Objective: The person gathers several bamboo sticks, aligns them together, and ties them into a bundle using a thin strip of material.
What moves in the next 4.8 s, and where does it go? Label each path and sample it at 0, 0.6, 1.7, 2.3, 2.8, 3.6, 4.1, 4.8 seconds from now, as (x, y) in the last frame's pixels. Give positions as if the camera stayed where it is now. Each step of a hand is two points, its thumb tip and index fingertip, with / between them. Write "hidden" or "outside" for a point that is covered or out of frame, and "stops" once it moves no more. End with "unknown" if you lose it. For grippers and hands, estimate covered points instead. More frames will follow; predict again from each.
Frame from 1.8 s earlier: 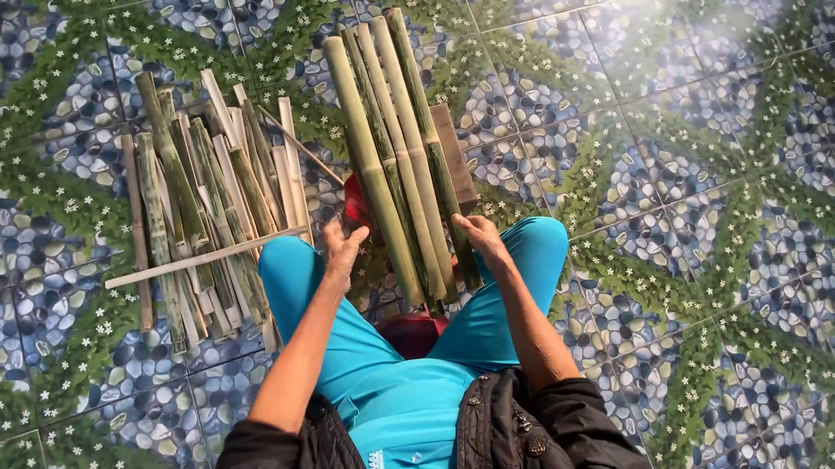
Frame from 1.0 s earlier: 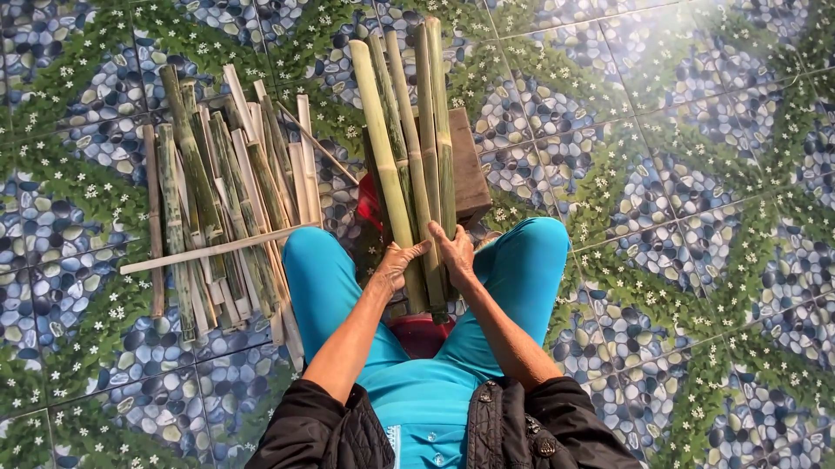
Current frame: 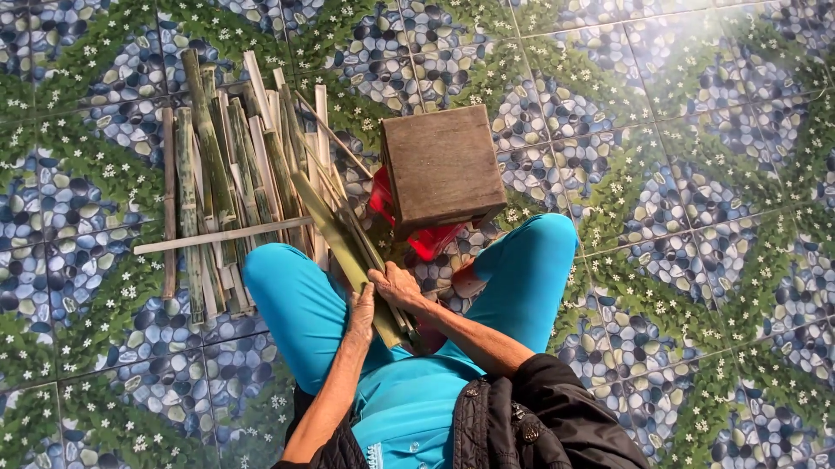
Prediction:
bundle of split bamboo sticks: (352, 254) (357, 258) (352, 255) (355, 254) (365, 242) (354, 239) (359, 233) (358, 233)
brown wooden stool: (444, 172) (444, 172) (443, 158) (540, 86) (622, 141) (530, 155) (551, 172) (525, 192)
left hand: (373, 275)/(363, 283) (390, 282)/(394, 287) (394, 283)/(396, 284) (395, 281)/(401, 285) (398, 278)/(406, 282) (391, 276)/(401, 281) stops
right hand: (368, 271)/(382, 278) (378, 277)/(382, 278) (472, 166)/(471, 174) (596, 105)/(590, 105) (638, 142)/(644, 153) (556, 163)/(557, 160) (578, 173)/(575, 185) (516, 221)/(536, 228)

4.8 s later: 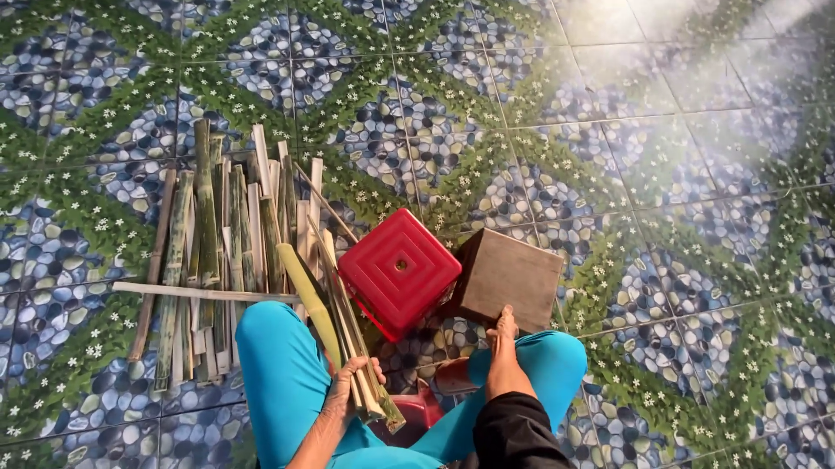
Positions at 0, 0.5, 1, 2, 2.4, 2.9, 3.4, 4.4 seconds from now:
bundle of split bamboo sticks: (333, 323) (333, 327) (334, 331) (323, 319) (323, 320) (327, 316) (300, 319) (388, 285)
brown wooden stool: (506, 279) (509, 274) (515, 256) (515, 256) (513, 252) (499, 256) (485, 259) (487, 267)
left hand: (366, 360)/(376, 365) (367, 363)/(376, 369) (369, 363)/(377, 367) (369, 356)/(373, 361) (363, 356)/(371, 360) (365, 355)/(372, 357) (346, 353)/(356, 359) (410, 369)/(417, 360)
right hand: (498, 306)/(518, 314) (505, 298)/(475, 290) (451, 265)/(470, 241) (423, 294)/(453, 292) (501, 278)/(528, 309) (512, 289)/(487, 284) (475, 291)/(508, 304) (383, 317)/(402, 285)

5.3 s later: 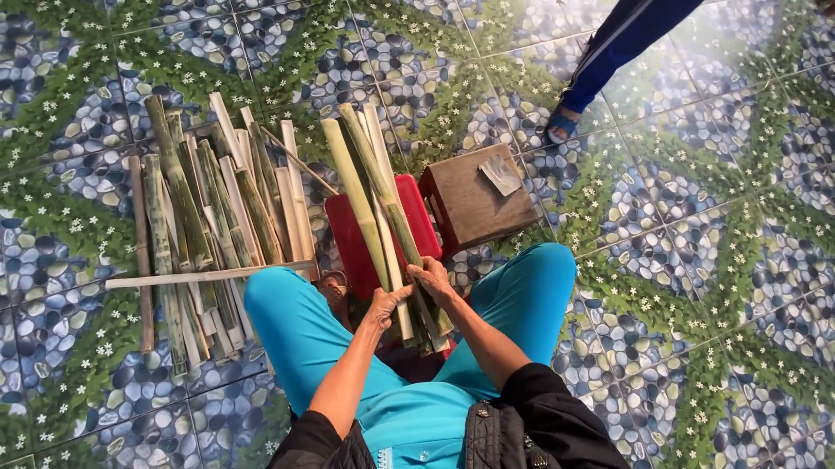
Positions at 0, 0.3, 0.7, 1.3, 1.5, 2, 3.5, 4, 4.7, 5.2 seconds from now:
bundle of split bamboo sticks: (384, 224) (390, 212) (388, 205) (383, 202) (380, 203) (384, 204) (374, 200) stops
left hand: (423, 286)/(399, 290) (397, 270)/(385, 275) (393, 270)/(372, 269) (394, 286)/(377, 288) (389, 283)/(373, 286) (375, 289)/(339, 272) (402, 286)/(367, 261) (402, 296)/(373, 273) (399, 285)/(375, 278) (366, 280)/(354, 278)
right hand: (404, 266)/(412, 261) (419, 257)/(430, 242) (416, 279)/(425, 247) (413, 280)/(436, 241) (407, 278)/(431, 240) (411, 282)/(436, 242) (409, 282)/(412, 247) (402, 285)/(412, 254) (399, 296)/(397, 278) (399, 295)/(396, 278)

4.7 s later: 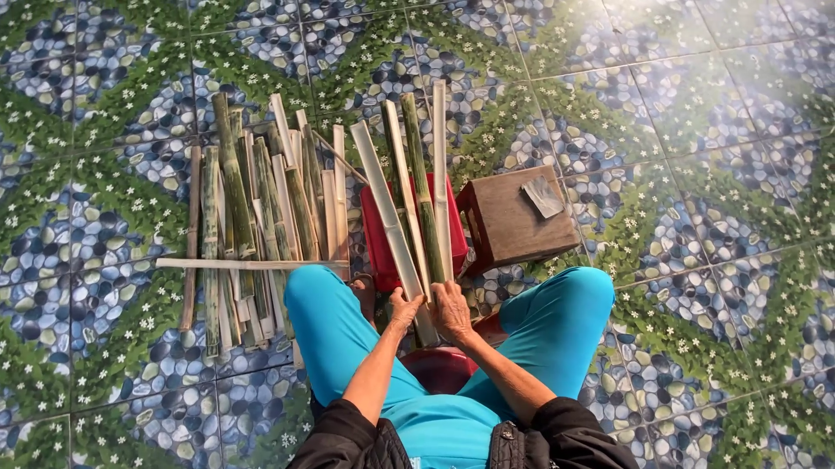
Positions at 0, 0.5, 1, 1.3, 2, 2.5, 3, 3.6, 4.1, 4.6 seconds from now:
bundle of split bamboo sticks: (415, 215) (416, 214) (420, 221) (418, 224) (417, 225) (418, 221) (410, 217) (413, 223) (412, 211) (503, 205)
left hand: (430, 295)/(406, 284) (398, 286)/(386, 282) (423, 293)/(397, 287) (422, 293)/(390, 287) (427, 296)/(393, 279) (425, 301)/(394, 281) (416, 298)/(387, 280) (424, 288)/(411, 282) (426, 284)/(397, 268) (441, 271)/(446, 249)
right hand: (431, 305)/(430, 287) (430, 304)/(430, 287) (432, 300)/(457, 287) (436, 302)/(447, 298) (441, 300)/(452, 300) (442, 297)/(455, 298) (449, 293)/(456, 296) (426, 308)/(432, 298) (426, 303)/(434, 286) (424, 282)/(443, 275)

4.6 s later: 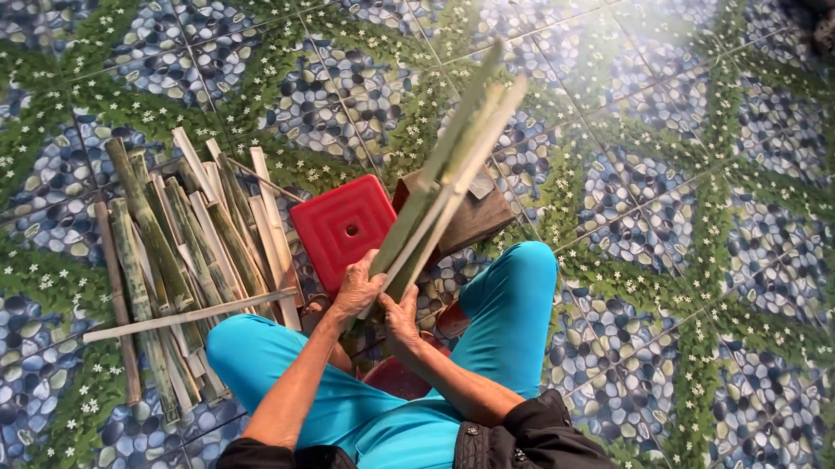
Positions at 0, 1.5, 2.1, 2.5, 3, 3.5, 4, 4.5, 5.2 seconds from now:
bundle of split bamboo sticks: (436, 195) (437, 231) stops
narrow bamboo slat: hidden (435, 271) (445, 279) (456, 281) (453, 279) (456, 285) (470, 277) (515, 188) (370, 225)
wide green bamboo half: hidden (412, 219) (408, 226) (417, 222) (409, 198) (404, 214) (412, 217) (402, 221) (402, 221)
left hand: (389, 275)/(389, 252) (334, 265)/(333, 244) (320, 281)/(321, 266) (328, 273)/(328, 254) (333, 264)/(325, 244) (334, 273)/(330, 250) (349, 269)/(343, 244) (455, 252)/(456, 240) (365, 240)/(366, 223)
right hand: (373, 291)/(392, 279) (368, 281)/(369, 285) (386, 283)/(389, 290) (398, 294)/(401, 301) (398, 295)/(403, 306) (403, 304)/(406, 315) (426, 295)/(428, 299) (413, 291)/(422, 278) (416, 312)/(414, 306)

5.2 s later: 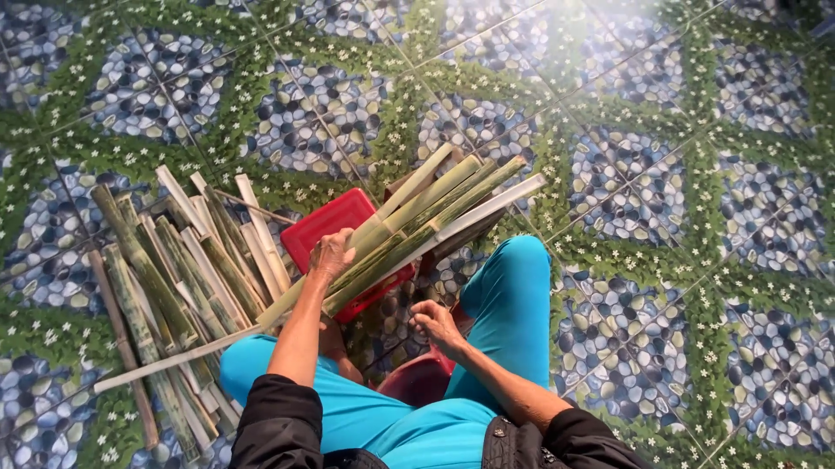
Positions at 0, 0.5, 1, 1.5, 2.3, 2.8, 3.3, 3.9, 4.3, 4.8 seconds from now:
narrow bamboo slat: (357, 234) (365, 224) (361, 227) (365, 223) (379, 217) (367, 198) (424, 174) (371, 204) (396, 201) (372, 210)
left hand: (354, 251)/(353, 233) (356, 240)/(357, 224) (343, 248)/(345, 239) (354, 248)/(358, 224) (310, 271)/(305, 263) (303, 269)/(298, 263) (386, 309)/(383, 300) (302, 244)/(287, 218) (306, 275)/(293, 284) (306, 268)/(301, 276)
right hand: (413, 315)/(411, 309) (421, 317)/(418, 312) (421, 320)/(420, 314) (416, 320)/(415, 316) (420, 319)/(418, 317) (418, 305)/(415, 301) (411, 180)/(413, 172) (366, 204)/(376, 205) (394, 202)/(390, 191) (507, 228)/(507, 224)

